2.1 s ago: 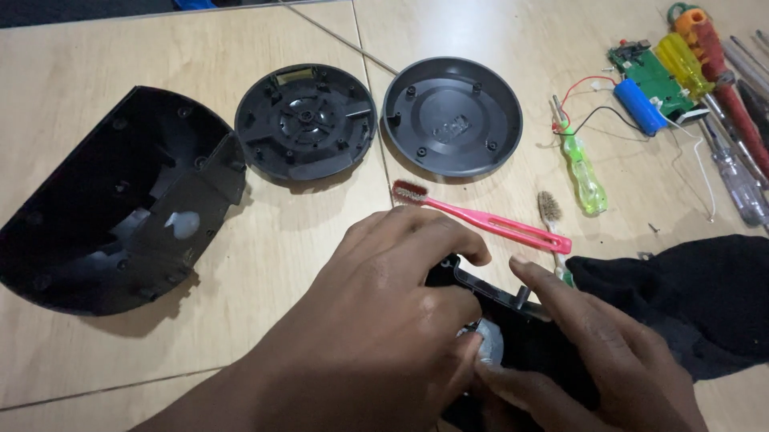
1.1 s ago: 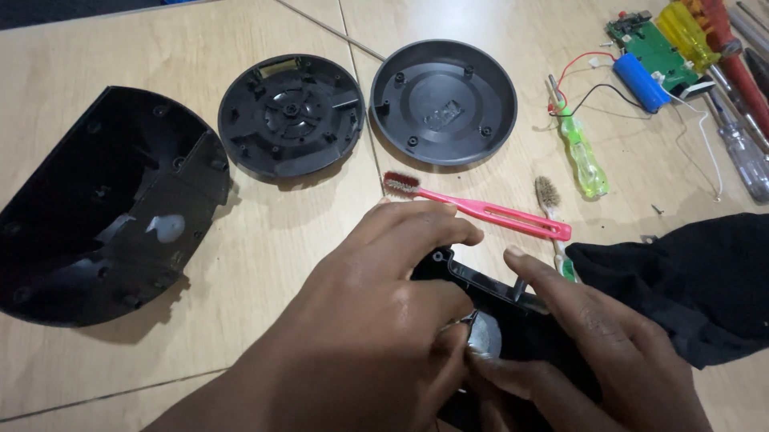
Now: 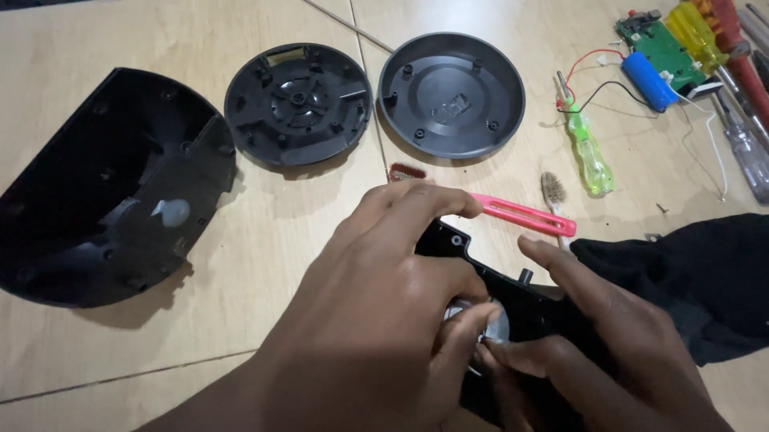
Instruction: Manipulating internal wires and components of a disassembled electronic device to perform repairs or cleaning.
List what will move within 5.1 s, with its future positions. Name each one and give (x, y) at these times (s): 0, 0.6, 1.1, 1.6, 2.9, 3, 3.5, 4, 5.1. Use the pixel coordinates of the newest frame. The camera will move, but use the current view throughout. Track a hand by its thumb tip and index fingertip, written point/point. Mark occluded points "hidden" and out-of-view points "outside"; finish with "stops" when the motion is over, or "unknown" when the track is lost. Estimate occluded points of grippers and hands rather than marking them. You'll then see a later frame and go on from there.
black plastic speaker housing with silver driver and wires: (499, 336) (495, 335) (488, 331) (486, 333) (499, 334) (500, 334) (493, 324) (495, 318) (490, 314)
left hand: (491, 315)/(483, 304) (489, 321)/(480, 306) (467, 313)/(448, 311) (450, 310)/(441, 307) (500, 322)/(498, 302) (470, 325)/(473, 313) (479, 312)/(489, 282) (476, 287)/(475, 287) (467, 303)/(455, 305)
right hand: (493, 360)/(490, 353) (510, 357)/(517, 245) (513, 373)/(491, 346) (520, 367)/(505, 335) (526, 328)/(505, 302) (524, 330)/(505, 305) (501, 303)/(485, 292) (501, 299)/(481, 282) (491, 280)/(483, 283)

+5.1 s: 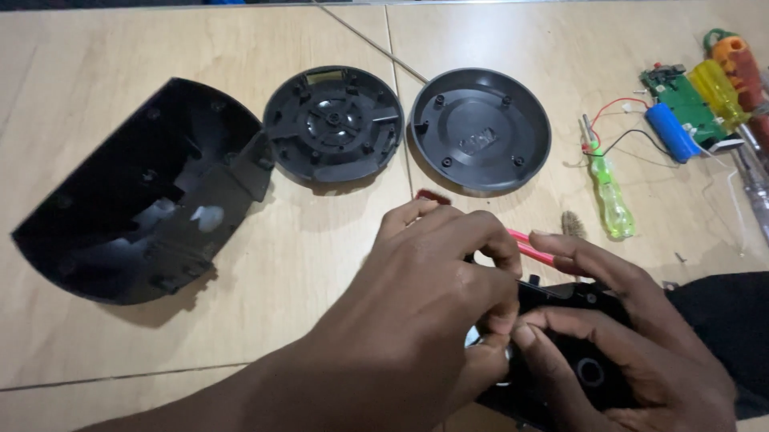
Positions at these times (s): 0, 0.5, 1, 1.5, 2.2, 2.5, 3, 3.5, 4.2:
left hand: (499, 337)/(490, 339) (508, 328)/(497, 336) (500, 327)/(513, 314) (491, 315)/(481, 323) (493, 317)/(508, 312) (506, 308)/(509, 305) (512, 320)/(481, 318) (510, 300)/(500, 327) (552, 390)/(498, 356)
right hand: (522, 317)/(513, 318) (534, 314)/(523, 312) (543, 320)/(523, 315) (539, 340)/(520, 337) (531, 318)/(527, 312) (532, 308)/(531, 301) (534, 321)/(522, 301) (545, 327)/(531, 311) (549, 318)/(527, 304)

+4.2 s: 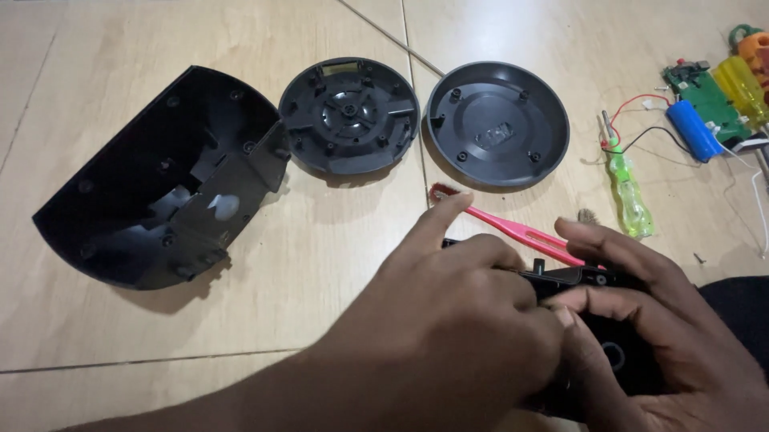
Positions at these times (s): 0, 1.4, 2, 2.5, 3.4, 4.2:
black plastic speaker housing with silver driver and wires: (533, 341) (530, 340) (533, 337) (535, 334) (540, 359) (548, 360)
left hand: (575, 386)/(517, 351) (507, 310)/(489, 321) (562, 384)/(499, 315) (540, 335)/(495, 317) (524, 316)/(503, 337) (521, 343)/(505, 334)
right hand: (570, 315)/(547, 300) (552, 325)/(548, 303) (564, 324)/(570, 308) (588, 378)/(575, 324) (569, 383)/(553, 328) (560, 332)/(564, 321)

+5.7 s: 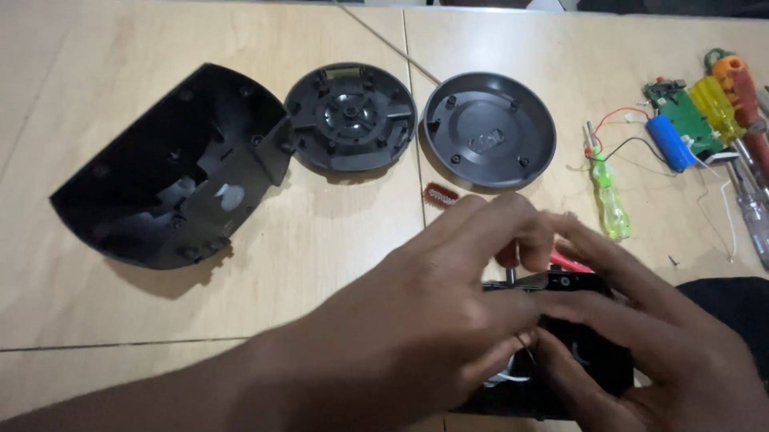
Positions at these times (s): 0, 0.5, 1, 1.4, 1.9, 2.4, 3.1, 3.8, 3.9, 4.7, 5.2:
black plastic speaker housing with silver driver and wires: (519, 342) (544, 346) (544, 317) (557, 310) (560, 327) (554, 334) (537, 340) (556, 340) (557, 342) (548, 332) (544, 329)
left hand: (541, 335)/(523, 315) (567, 367)/(577, 353) (539, 302)/(573, 269) (570, 273)/(566, 255) (566, 293)/(558, 298) (551, 291)/(554, 302) (528, 293)/(535, 322) (558, 316)/(555, 328) (560, 318)/(559, 327) (549, 340)/(544, 350) (534, 335)/(537, 300)
right hand: (540, 334)/(523, 309) (535, 319)/(510, 299) (555, 285)/(535, 270) (568, 293)/(560, 277) (565, 297)/(573, 291) (536, 307)/(571, 305) (538, 305)/(554, 306) (551, 305)/(556, 311) (559, 305)/(572, 325) (568, 287)/(561, 293) (571, 294)/(553, 286)

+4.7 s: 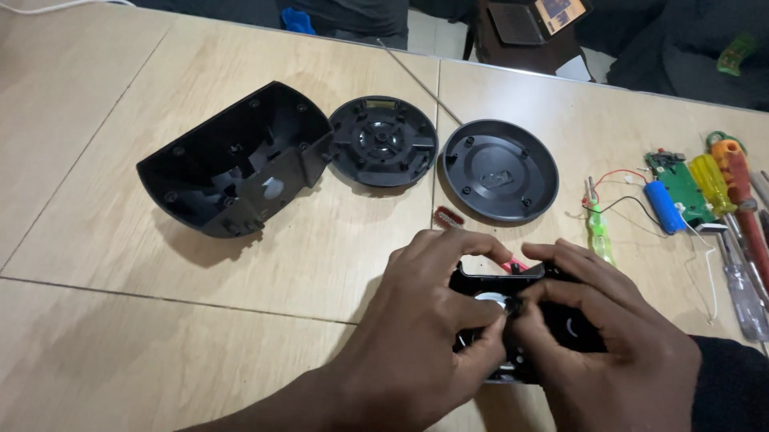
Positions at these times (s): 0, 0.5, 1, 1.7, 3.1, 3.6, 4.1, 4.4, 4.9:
black plastic speaker housing with silver driver and wires: (507, 326) (504, 325) (511, 329) (509, 333) (508, 335) (506, 330) (507, 330) (513, 337) (514, 349)
left hand: (503, 327)/(501, 338) (492, 322)/(502, 299) (490, 303)/(509, 301) (498, 316)/(508, 305) (479, 322)/(480, 324) (475, 316)/(492, 313) (477, 308)/(507, 304) (477, 319)/(515, 309) (484, 334)/(518, 327)
right hand: (530, 296)/(524, 299) (532, 301)/(518, 293) (505, 310)/(514, 291) (517, 308)/(518, 298) (539, 322)/(521, 290) (510, 323)/(517, 302) (501, 330)/(510, 291) (525, 336)/(513, 298) (541, 327)/(523, 307)

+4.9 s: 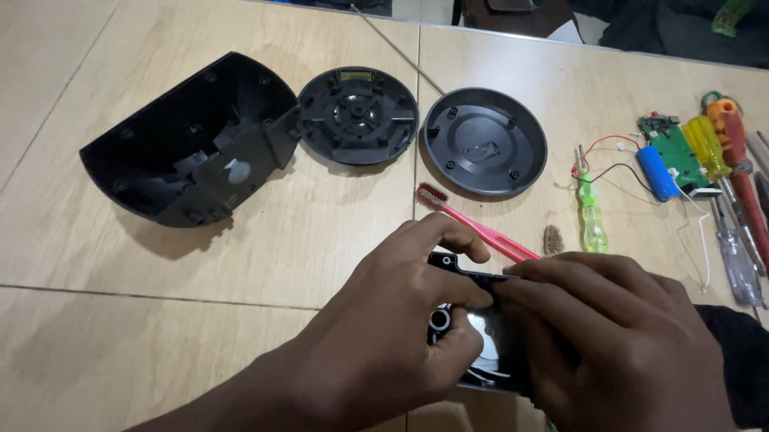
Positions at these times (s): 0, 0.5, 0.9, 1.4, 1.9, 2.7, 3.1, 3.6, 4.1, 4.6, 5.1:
black plastic speaker housing with silver driver and wires: (495, 332) (501, 329) (513, 325) (514, 327) (509, 334) (510, 338) (509, 341) (478, 341) (473, 339) stops
left hand: (461, 319)/(498, 310) (487, 307)/(499, 293) (488, 294)/(501, 306) (484, 307)/(498, 315) (480, 318)/(495, 318) (481, 314)/(484, 318) (494, 305)/(495, 316) (480, 323)/(485, 322) (466, 323)/(474, 325) (460, 322)/(454, 324) (462, 335)/(470, 320)
right hand: (524, 308)/(506, 287) (534, 303)/(509, 286) (543, 336)/(523, 322) (556, 350)/(499, 311) (531, 336)/(510, 303) (521, 321)/(518, 303) (521, 347)/(511, 301) (495, 350)/(482, 302) (487, 329)/(481, 313) (484, 334)/(484, 320) (479, 336)/(486, 315)

